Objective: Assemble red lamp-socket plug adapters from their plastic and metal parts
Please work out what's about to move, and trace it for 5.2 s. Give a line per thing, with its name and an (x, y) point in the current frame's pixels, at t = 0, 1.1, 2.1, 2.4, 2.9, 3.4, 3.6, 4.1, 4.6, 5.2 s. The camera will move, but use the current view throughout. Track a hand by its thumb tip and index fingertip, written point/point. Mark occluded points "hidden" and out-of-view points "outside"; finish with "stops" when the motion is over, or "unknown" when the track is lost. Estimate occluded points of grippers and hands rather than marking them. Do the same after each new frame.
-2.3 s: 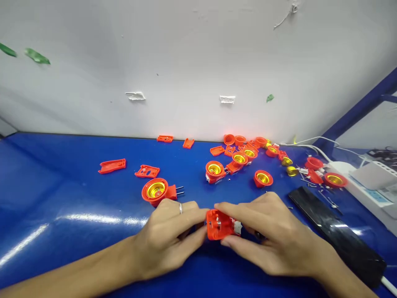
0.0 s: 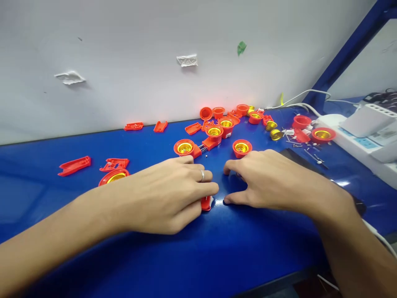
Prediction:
red plug body with metal prongs: (207, 203) (198, 204) (181, 238) (176, 229) (175, 228) (170, 228) (167, 231) (172, 228) (174, 227) (173, 224)
small screwdriver with dark handle: hidden (227, 197) (212, 214) (210, 222) (208, 237) (206, 256) (206, 257) (208, 260) (212, 261) (212, 258)
left hand: (203, 200)/(203, 207) (192, 210)/(198, 201) (171, 248)/(176, 229) (166, 231)/(173, 226) (171, 226)/(174, 229) (171, 227)/(176, 230) (171, 230)/(177, 228) (172, 229)/(177, 232) (171, 229)/(178, 229) (171, 224)/(177, 220)
right hand: (227, 197)/(232, 180) (212, 207)/(226, 209) (187, 243)/(186, 234) (184, 233)/(184, 213) (175, 241)/(176, 224) (182, 234)/(174, 234) (178, 232)/(174, 235) (179, 232)/(175, 241) (181, 233)/(183, 241) (188, 229)/(175, 236)

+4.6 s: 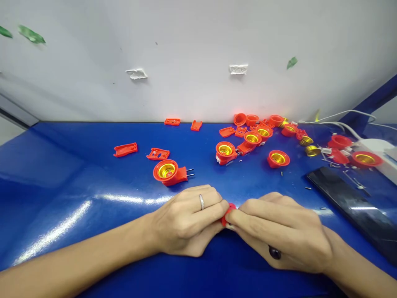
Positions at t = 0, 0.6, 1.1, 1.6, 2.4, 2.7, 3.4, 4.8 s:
red plug body with metal prongs: (228, 215) (229, 212) (230, 216) (230, 234) (230, 216) (230, 215) (229, 213) (223, 196)
small screwdriver with dark handle: (274, 252) (279, 248) (284, 230) (281, 243) (275, 243) (275, 245) (274, 250) (259, 253)
left hand: (224, 217)/(234, 218) (222, 212)/(233, 210) (231, 219)/(235, 215) (232, 238)/(233, 237) (227, 222)/(230, 223) (227, 221)/(230, 222) (225, 219)/(233, 219) (216, 204)/(217, 214)
right hand: (239, 221)/(236, 230) (247, 219)/(234, 223) (242, 218)/(240, 223) (237, 242)/(237, 245) (235, 230)/(230, 230) (235, 228)/(229, 229) (238, 224)/(226, 229) (236, 222)/(228, 216)

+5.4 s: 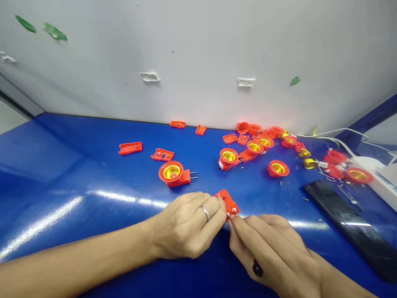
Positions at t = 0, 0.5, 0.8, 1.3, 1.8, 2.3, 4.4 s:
red plug body with metal prongs: (227, 204) (228, 203) (232, 206) (234, 201) (228, 206) (235, 205) (271, 223)
small screwdriver with dark handle: (257, 267) (258, 265) (312, 231) (282, 214) (279, 211) (276, 208) outside
left hand: (218, 215)/(223, 218) (218, 212)/(228, 211) (224, 212)/(232, 206) (232, 215)/(238, 194) (226, 209)/(235, 199) (234, 209)/(235, 193) (268, 235)/(275, 208)
right hand: (241, 235)/(229, 230) (239, 232)/(232, 226) (272, 214)/(258, 206) (252, 205)/(245, 195) (246, 207)/(238, 202) (247, 203)/(244, 206) outside/(394, 210)

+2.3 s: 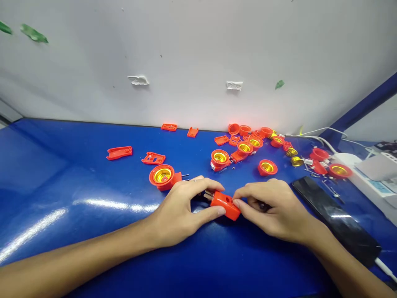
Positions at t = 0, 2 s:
red plug body with metal prongs: (225, 206) (260, 221)
small screwdriver with dark handle: (263, 206) (370, 200)
left hand: (224, 210)/(225, 194) (258, 233)/(263, 206)
right hand: (237, 203)/(234, 206) (378, 200)/(366, 201)

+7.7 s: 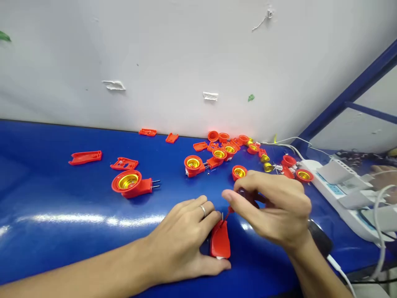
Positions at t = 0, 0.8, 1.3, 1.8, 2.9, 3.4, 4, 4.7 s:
red plug body with metal prongs: (220, 240) (220, 240) (220, 238) (220, 234) (219, 234) (218, 232) (218, 232) (216, 236)
left hand: (230, 263)/(225, 221) (228, 258)/(219, 226) (226, 257)/(221, 222) (221, 244)/(224, 217) (222, 247)/(221, 221) (218, 241)/(215, 225) (216, 240)/(212, 229) (220, 252)/(221, 219)
right hand: (228, 191)/(239, 202) (235, 193)/(241, 204) (233, 204)/(224, 200) (234, 200)/(217, 185) (225, 202)/(229, 204) (241, 194)/(220, 183) (231, 197)/(237, 204) (230, 212)/(219, 209)

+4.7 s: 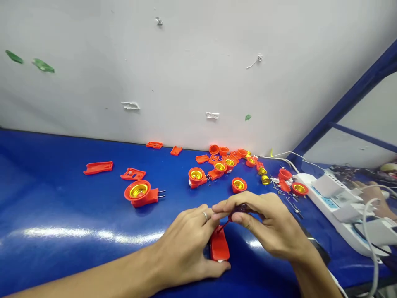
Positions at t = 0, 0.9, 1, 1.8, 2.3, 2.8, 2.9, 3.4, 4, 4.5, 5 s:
red plug body with metal prongs: (219, 245) (219, 226) (219, 221) (223, 228) (221, 229) (221, 229) (220, 229) (221, 228) (221, 228) hidden hidden
small screwdriver with dark handle: (231, 217) (296, 173) (287, 177) (245, 199) (241, 219) (237, 218) (237, 217) (254, 201) (252, 210) (250, 218) (240, 224)
red socket cup with brass insert: (239, 185) (239, 185) (239, 185) (239, 185) (239, 185) (239, 185) (239, 185) (239, 185) (233, 188) (220, 228) (218, 231)
small metal screw: hidden (243, 196) (243, 196) (233, 215) (225, 230) (222, 230) (223, 229) (237, 210) (254, 195) (222, 227) (214, 233)
left hand: (223, 262)/(223, 229) (218, 240)/(223, 218) (218, 236)/(222, 211) (215, 241)/(225, 216) (212, 242)/(220, 222) (212, 243)/(219, 222) (213, 243)/(219, 223) (219, 187)/(225, 185) (232, 193)/(237, 188) (216, 231)/(222, 217) (213, 234)/(217, 222)
right hand: (232, 218)/(223, 215) (312, 162)/(294, 162) (274, 164)/(270, 170) (234, 199)/(240, 203) (231, 232)/(228, 237) (223, 231)/(226, 239) (224, 228)/(226, 235) (236, 208)/(238, 214) (252, 192)/(251, 196) (224, 228)/(222, 232) (221, 233)/(217, 240)

